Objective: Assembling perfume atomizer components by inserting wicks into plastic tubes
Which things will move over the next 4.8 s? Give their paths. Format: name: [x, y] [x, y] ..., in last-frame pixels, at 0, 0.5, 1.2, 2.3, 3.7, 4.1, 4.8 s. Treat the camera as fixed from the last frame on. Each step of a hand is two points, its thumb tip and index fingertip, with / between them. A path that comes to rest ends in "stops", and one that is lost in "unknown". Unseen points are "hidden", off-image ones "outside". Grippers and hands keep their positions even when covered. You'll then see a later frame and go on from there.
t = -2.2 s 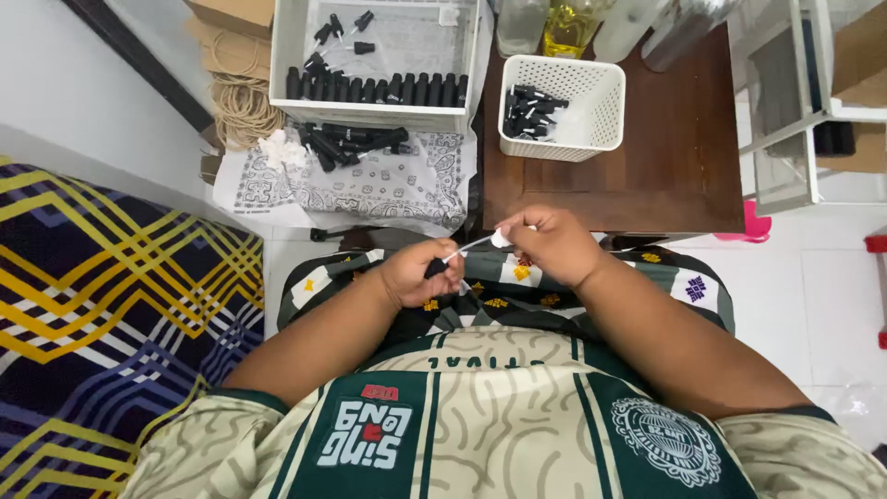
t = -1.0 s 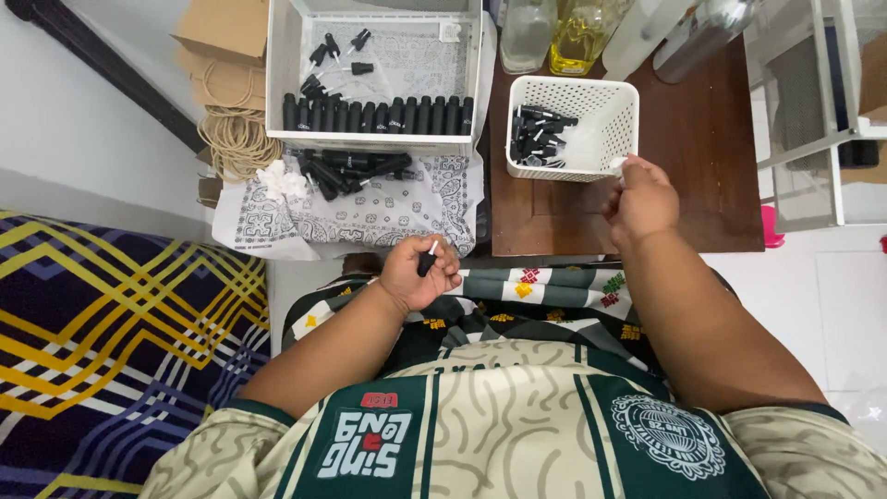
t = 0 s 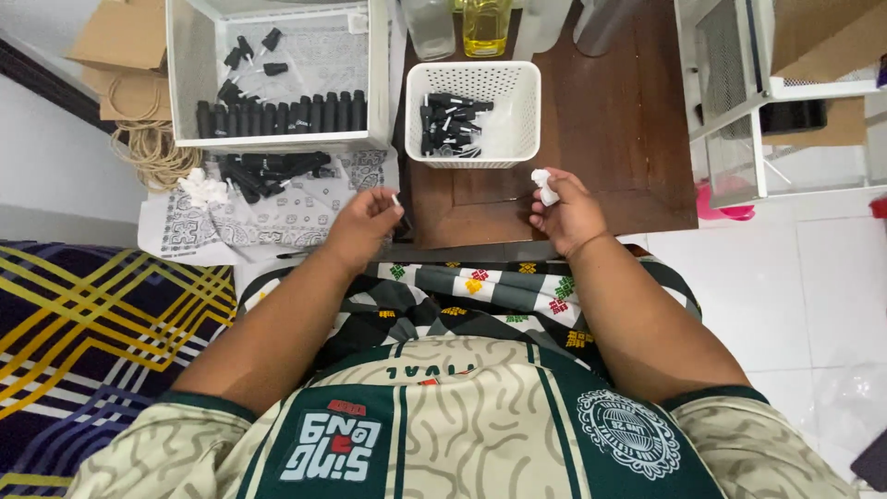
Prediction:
crumpled white tissue: [545, 187] [543, 190] [524, 199] [575, 202] [576, 211] [588, 222] [580, 215]
black sprayer head: [402, 215] [437, 120] hidden hidden hidden hidden hidden
left hand: [401, 211]/[394, 198] [440, 121]/[430, 113] [333, 141]/[337, 138] [338, 200]/[327, 171] [303, 216]/[307, 214] [308, 211]/[317, 216] [319, 212]/[316, 212]
right hand: [547, 180]/[546, 171] [547, 183]/[540, 175] [523, 188]/[515, 183] [574, 197]/[578, 189] [575, 210]/[578, 203] [593, 218]/[595, 210] [583, 210]/[585, 203]

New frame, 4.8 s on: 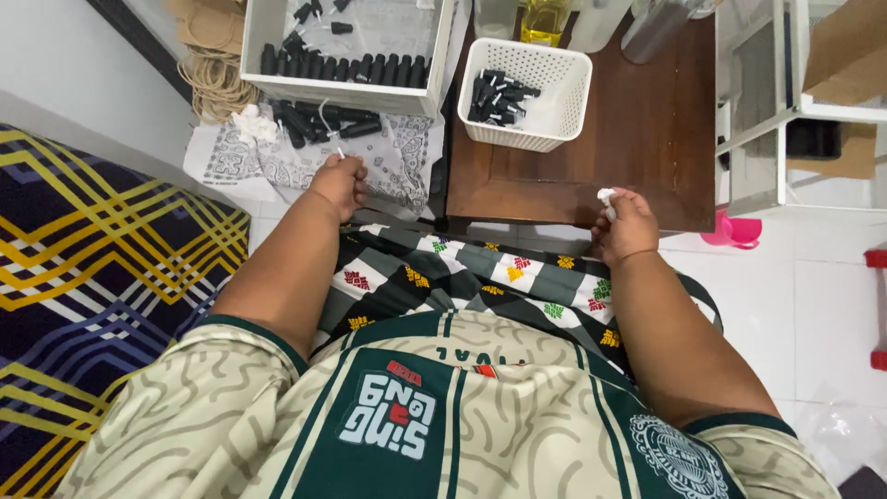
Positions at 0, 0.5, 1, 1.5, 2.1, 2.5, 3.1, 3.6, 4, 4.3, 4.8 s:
crumpled white tissue: [607, 201] [603, 197] [604, 196] [598, 197] [570, 195] [556, 183] [517, 235] [499, 239] [516, 238] [502, 249] [512, 237]
black sprayer head: [344, 164] [348, 155] [351, 145] [346, 150] [353, 161] stops
thin translucent dip tube: [323, 119] [341, 117] [356, 105] [364, 121] stops
small clear plastic cap: hidden hidden hidden hidden hidden [430, 192] [491, 237] [483, 237] [491, 241] [486, 248] [495, 236]
left hand: [361, 159]/[358, 160] [355, 157]/[362, 153] [359, 142]/[362, 156] [348, 154]/[344, 160] [340, 160]/[337, 151] [442, 209]/[445, 183] [505, 254]/[505, 220] [503, 246]/[501, 226] [506, 256]/[501, 229] [511, 258]/[506, 230] [499, 239]/[497, 224]
right hand: [611, 196]/[613, 191] [608, 194]/[610, 188] [606, 192]/[610, 185] [604, 189]/[604, 182] [577, 181]/[570, 172] [571, 165]/[552, 159] [525, 240]/[523, 212] [512, 244]/[506, 233] [517, 244]/[518, 228] [507, 249]/[504, 246] [518, 241]/[519, 235]

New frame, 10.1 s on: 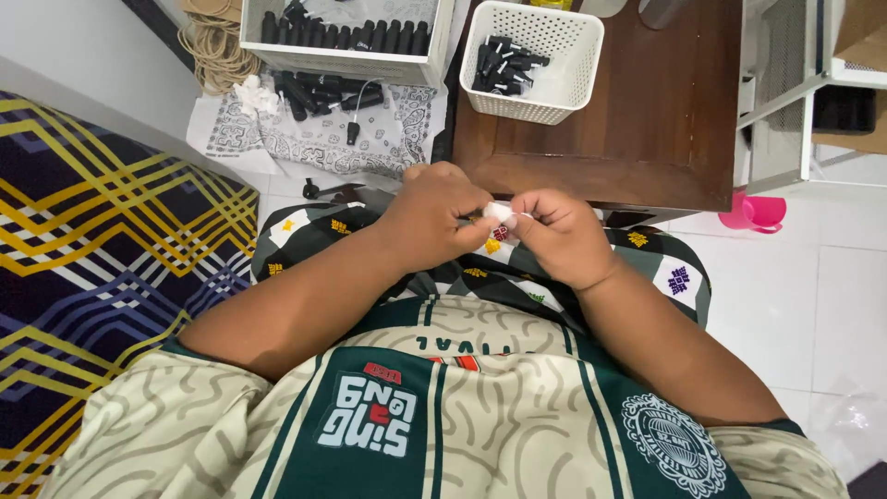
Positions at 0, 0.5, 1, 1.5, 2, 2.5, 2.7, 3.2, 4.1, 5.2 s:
crumpled white tissue: [502, 213] [523, 198] [532, 186] [543, 153] [541, 150] [510, 163] [513, 166] [520, 162] [445, 212] [464, 210]
thin translucent dip tube: [362, 96] [362, 96] [362, 96] [362, 96] [362, 96] [362, 96] [348, 94] [368, 103] [477, 167] [489, 188]
small clear plastic cap: [491, 211] [509, 193] [524, 181] [524, 93] hidden hidden hidden hidden hidden hidden
left hand: [500, 222]/[476, 223] [513, 193]/[502, 203] [533, 190]/[531, 170] [524, 101]/[524, 88] [474, 69]/[471, 49] [380, 143]/[359, 130] [365, 140]/[345, 129] [357, 133]/[364, 136] [436, 207]/[443, 218] [447, 214]/[446, 226]
right hand: [509, 216]/[507, 216] [518, 199]/[521, 192] [532, 188]/[532, 187] [549, 161]/[550, 162] [548, 157]/[549, 158] [518, 167]/[523, 166] [521, 168]/[525, 163] [525, 170]/[520, 156] [447, 224]/[438, 196] [461, 225]/[458, 216]

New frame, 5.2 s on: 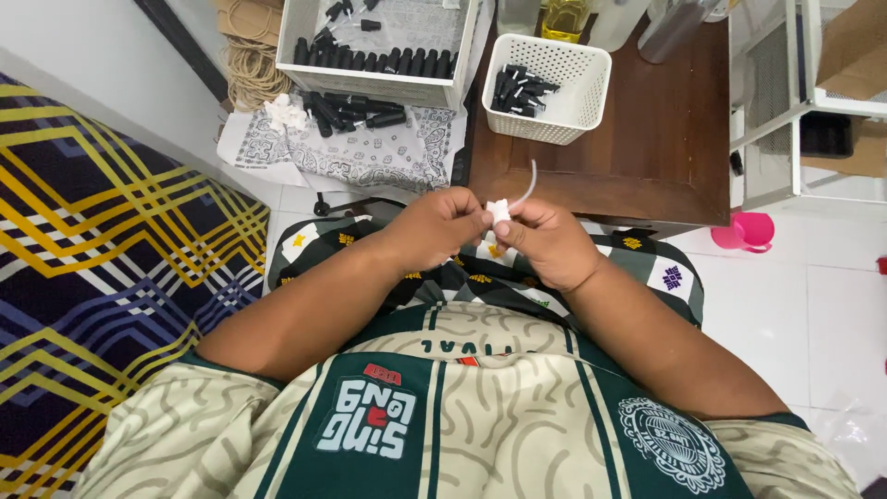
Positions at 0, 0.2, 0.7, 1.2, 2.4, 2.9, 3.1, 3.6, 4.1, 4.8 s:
crumpled white tissue: [499, 212] [497, 215] [536, 200] [589, 174] [529, 232] [525, 233] [532, 222] [534, 222] [530, 230] [523, 251]
black sprayer head: hidden hidden hidden [438, 211] [504, 224] [512, 224] [521, 211] [523, 212] [519, 220] [513, 245]
thin translucent dip tube: [531, 187] [534, 198] [505, 215] [475, 142] [508, 155] [533, 172] [548, 167] [553, 170] [542, 173] [504, 187]
left hand: [485, 214]/[483, 226] [486, 221]/[483, 235] [475, 222]/[471, 234] [450, 183]/[457, 192] [495, 212]/[496, 219] [497, 216]/[502, 224] [484, 203]/[482, 203] [484, 211]/[483, 206] [485, 211]/[486, 208] [495, 211]/[510, 220]
right hand: [496, 225]/[493, 217] [496, 220]/[495, 218] [536, 198]/[537, 203] [592, 161]/[582, 163] [481, 253]/[491, 202] [491, 244]/[493, 213] [500, 230]/[503, 204] [504, 222]/[508, 203] [500, 239]/[504, 215] [494, 265]/[490, 244]

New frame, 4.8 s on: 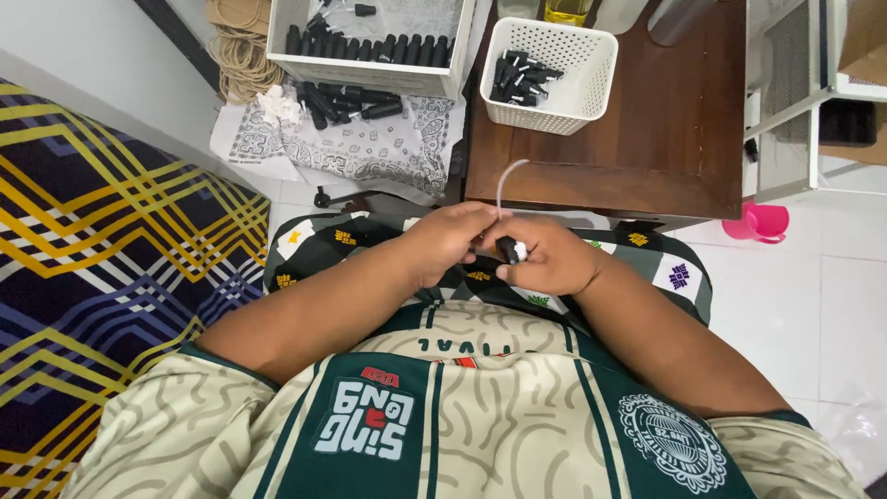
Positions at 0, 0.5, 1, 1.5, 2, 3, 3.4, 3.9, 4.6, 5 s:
crumpled white tissue: [520, 251] [530, 226] [579, 188] [623, 156] [594, 101] [636, 112] [641, 129] [548, 182] [547, 200] [545, 203]
black sprayer head: [507, 248] [482, 219] [521, 203] [423, 191] [407, 179] [414, 175] [448, 155] [519, 186] [522, 207] [527, 210]
thin translucent dip tube: [502, 182] [483, 157] [560, 174] [603, 140] hidden hidden hidden hidden hidden hidden
left hand: [493, 207]/[508, 216] [478, 178]/[488, 181] [525, 197]/[537, 201] [425, 177]/[420, 162] [409, 178]/[407, 156] [414, 169]/[410, 160] [444, 149]/[447, 137] [526, 194]/[524, 167] [526, 219]/[524, 197] [519, 192]/[513, 218]
right hand: [490, 265]/[485, 244] [496, 245]/[502, 190] [548, 178]/[544, 182] [597, 137]/[601, 146] [571, 94]/[573, 99] [653, 89]/[637, 101] [640, 126]/[644, 123] [546, 188]/[545, 166] [542, 208]/[537, 198] [539, 213]/[536, 204]

